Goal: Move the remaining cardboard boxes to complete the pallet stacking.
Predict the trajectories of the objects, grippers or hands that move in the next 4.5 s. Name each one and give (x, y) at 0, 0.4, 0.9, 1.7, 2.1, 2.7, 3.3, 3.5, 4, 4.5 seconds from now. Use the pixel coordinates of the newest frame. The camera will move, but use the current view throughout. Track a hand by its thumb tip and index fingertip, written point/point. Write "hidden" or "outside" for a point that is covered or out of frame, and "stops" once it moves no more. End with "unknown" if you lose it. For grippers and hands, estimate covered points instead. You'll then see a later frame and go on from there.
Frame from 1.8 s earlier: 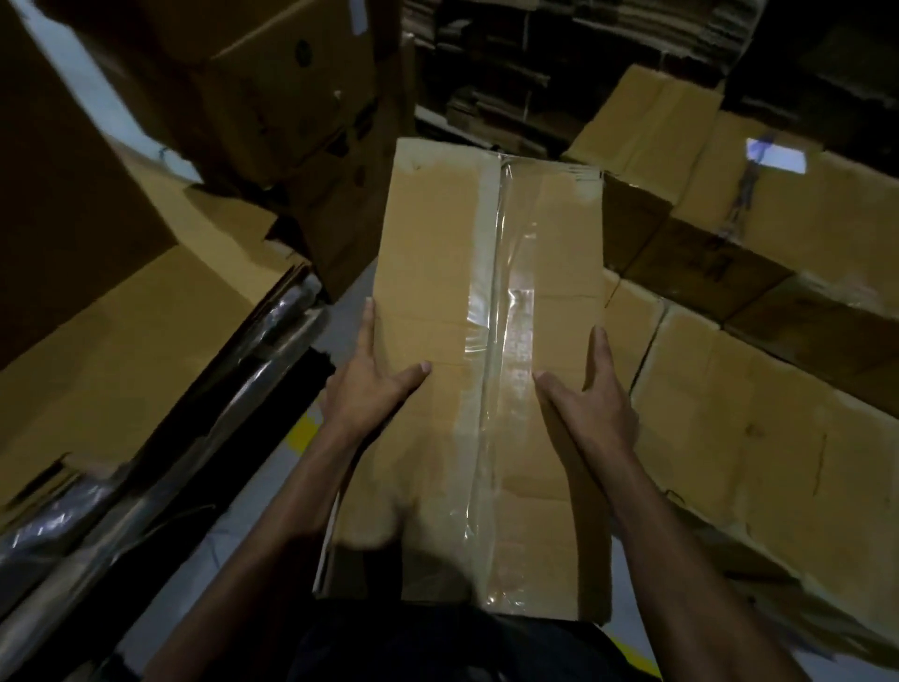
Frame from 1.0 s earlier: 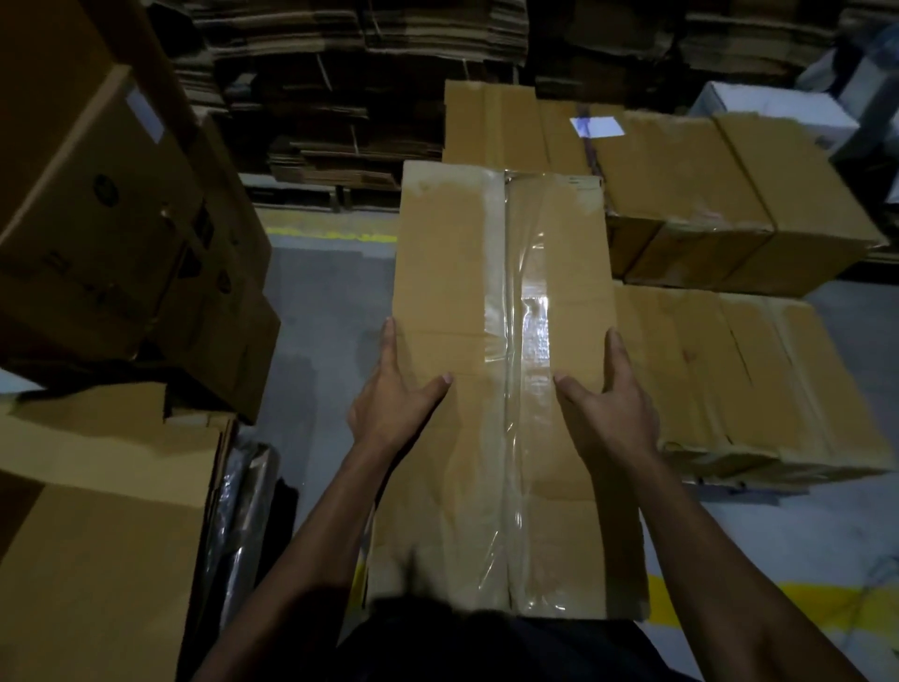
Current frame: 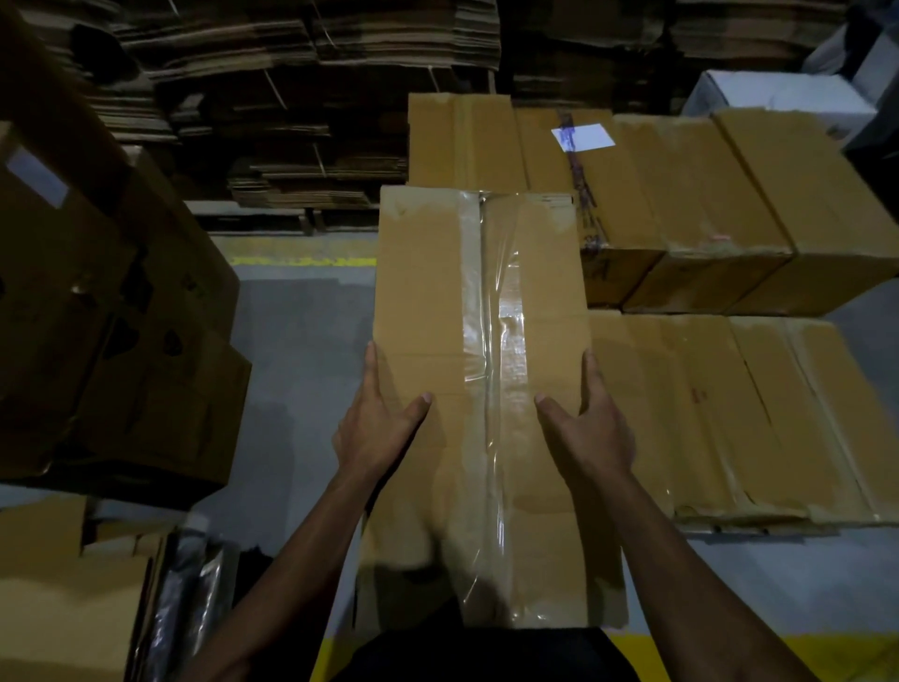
long taped cardboard box: (487, 398) (484, 393) (482, 402) (479, 382) (479, 379) (477, 375) (477, 359) stops
left hand: (430, 391)/(364, 339) (433, 368)/(379, 327) (435, 376)/(386, 340) (440, 361)/(393, 334) (440, 356)/(396, 330) (429, 350)/(393, 329) (427, 447)/(392, 406) (436, 496)/(395, 442) (419, 508)/(392, 443) (421, 510)/(395, 446)
right hand: (540, 392)/(596, 348) (531, 369)/(576, 336) (527, 382)/(564, 349) (523, 367)/(557, 335) (524, 363)/(556, 337) (525, 363)/(557, 337) (537, 440)/(557, 410) (529, 473)/(558, 432) (503, 508)/(547, 441) (507, 501)/(548, 440)

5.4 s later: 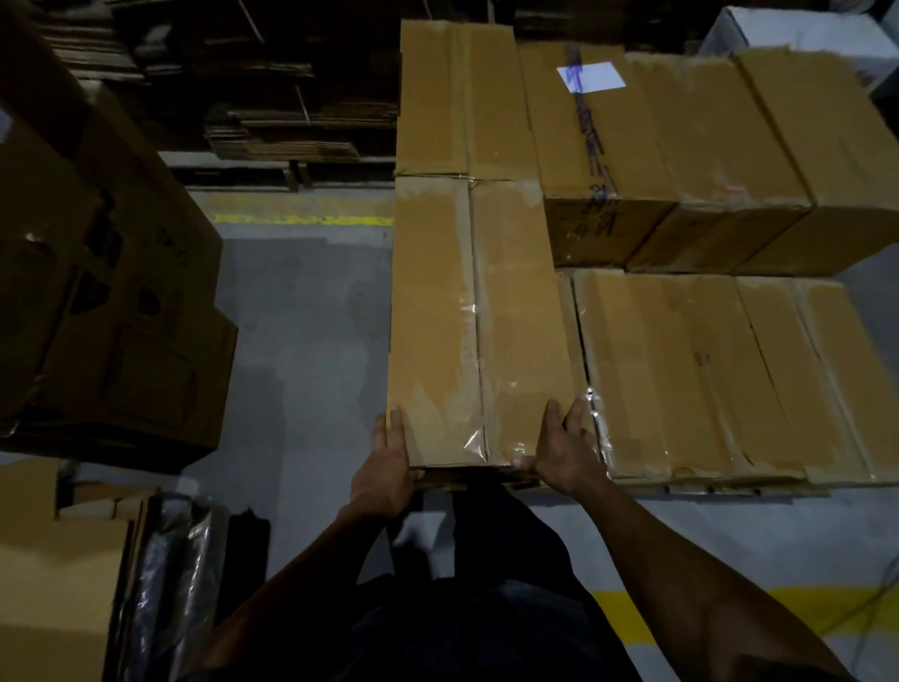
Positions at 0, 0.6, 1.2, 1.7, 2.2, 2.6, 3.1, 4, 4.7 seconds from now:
long taped cardboard box: (476, 315) (477, 318) (474, 344) stops
left hand: (421, 468)/(390, 406) (418, 481)/(392, 426) (529, 601)/(515, 529) outside outside outside outside outside outside
right hand: (512, 459)/(555, 398) (527, 479)/(559, 446) (659, 672)/(695, 642) outside outside outside outside outside outside

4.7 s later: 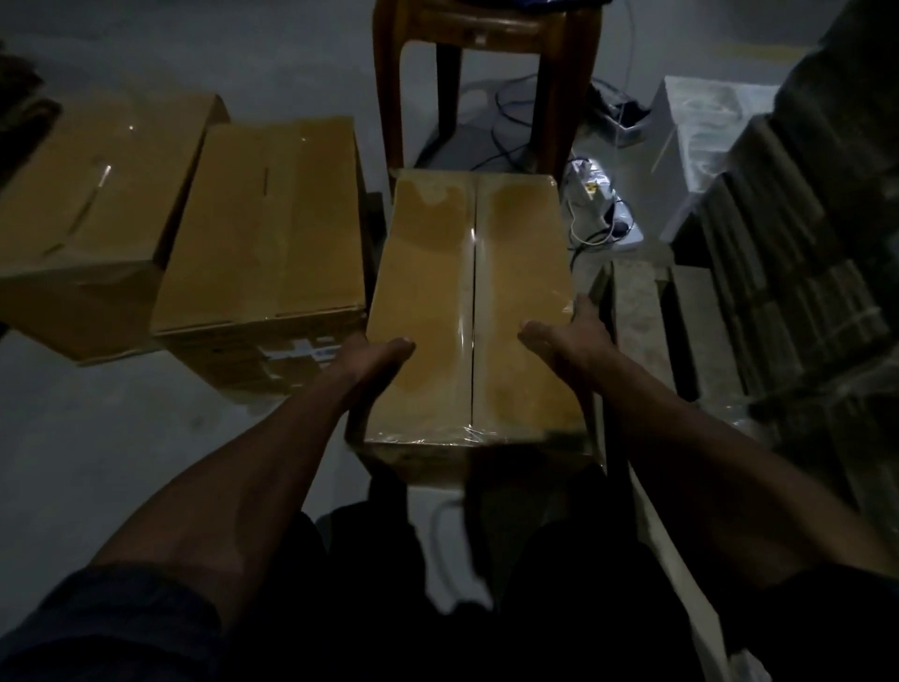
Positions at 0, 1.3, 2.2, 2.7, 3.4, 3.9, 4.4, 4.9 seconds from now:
left hand: (411, 341)/(398, 347) (344, 281)/(315, 247) unknown
right hand: (515, 322)/(564, 297) (603, 206)/(669, 235) unknown

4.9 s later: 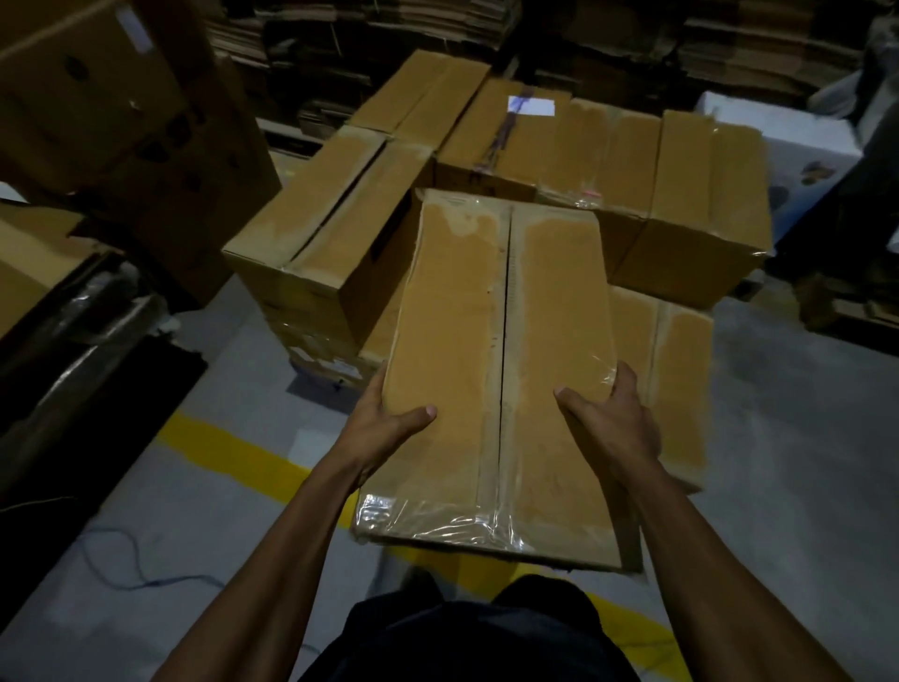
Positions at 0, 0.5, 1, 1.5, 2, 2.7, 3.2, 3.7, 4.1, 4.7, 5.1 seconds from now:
cardboard box with pale worn edges: (501, 373) (449, 295) (442, 221) (408, 224) (402, 219) (428, 197) (434, 198) (437, 207) (437, 209) stops
left hand: (435, 411)/(409, 362) (396, 334)/(375, 297) (402, 255)/(379, 237) (374, 267)/(360, 228) (368, 261)/(356, 225) (393, 236)/(381, 218) (397, 245)/(386, 226) (400, 261)/(387, 243) (402, 252)/(392, 231) (405, 258)/(395, 230) (392, 272)/(391, 237)
right hand: (562, 383)/(618, 364) (505, 314)/(549, 305) (489, 252)/(530, 253) (455, 265)/(510, 258) (447, 263)/(500, 255) (465, 241)/(506, 234) (465, 249)/(506, 242) (466, 259)/(505, 250) (465, 257)/(505, 249) (468, 262)/(505, 253) (457, 278)/(495, 264)

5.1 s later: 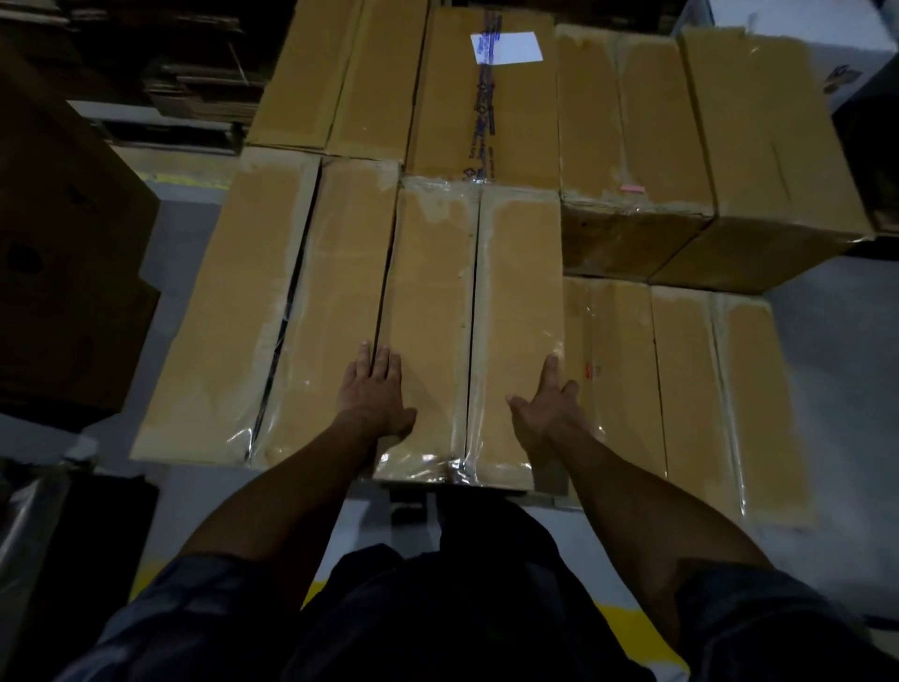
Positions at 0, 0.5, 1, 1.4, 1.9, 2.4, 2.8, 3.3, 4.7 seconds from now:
cardboard box with pale worn edges: (471, 326) (469, 347) (464, 353) (467, 345) (467, 343) (469, 341) (473, 342) (474, 397) hidden
left hand: (416, 409)/(393, 346) (395, 484)/(391, 416) (368, 474)/(379, 417) (371, 480)/(379, 418) (351, 472)/(384, 418) (348, 471)/(381, 415) (376, 479)/(388, 428) (483, 553)/(480, 499) outside
right hand: (513, 393)/(557, 354) (492, 489)/(544, 420) (489, 499)/(536, 426) (496, 497)/(538, 426) (501, 495)/(541, 424) (500, 495)/(542, 423) (520, 492)/(549, 437) (589, 601)/(620, 582) outside

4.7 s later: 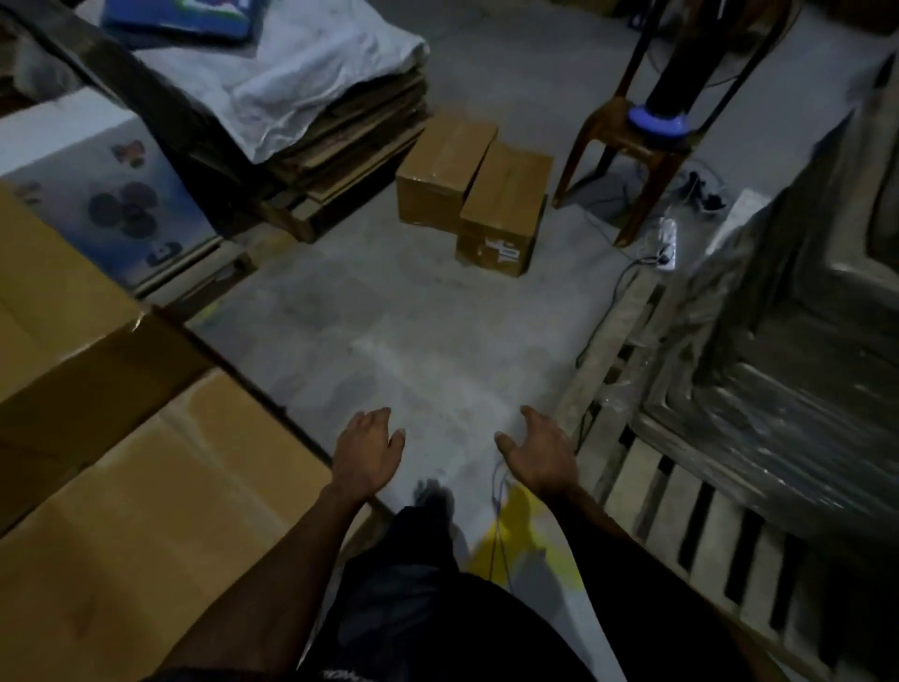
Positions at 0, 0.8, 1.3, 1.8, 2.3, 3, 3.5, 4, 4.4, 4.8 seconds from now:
brown cardboard box with torn label: (503, 205) (503, 205) (503, 205) (503, 205) (503, 205) (503, 205) (507, 205) (507, 209) (518, 184) (540, 132)
left hand: (397, 428)/(380, 409) (490, 181)/(472, 181) (506, 115)/(494, 118) (492, 67)/(479, 72) (496, 79)/(481, 88) (499, 156)/(491, 176) (487, 200)/(488, 221) (488, 202)/(488, 229) (503, 171)/(503, 192) (542, 111)/(536, 145)
right hand: (497, 430)/(528, 406) (554, 178)/(569, 177) (558, 101)/(570, 102) (530, 46)/(537, 43) (524, 54)/(520, 52) (526, 110)/(521, 113) (514, 158)/(513, 145) (513, 160)/(515, 151) (522, 126)/(523, 114) (544, 64)/(539, 48)

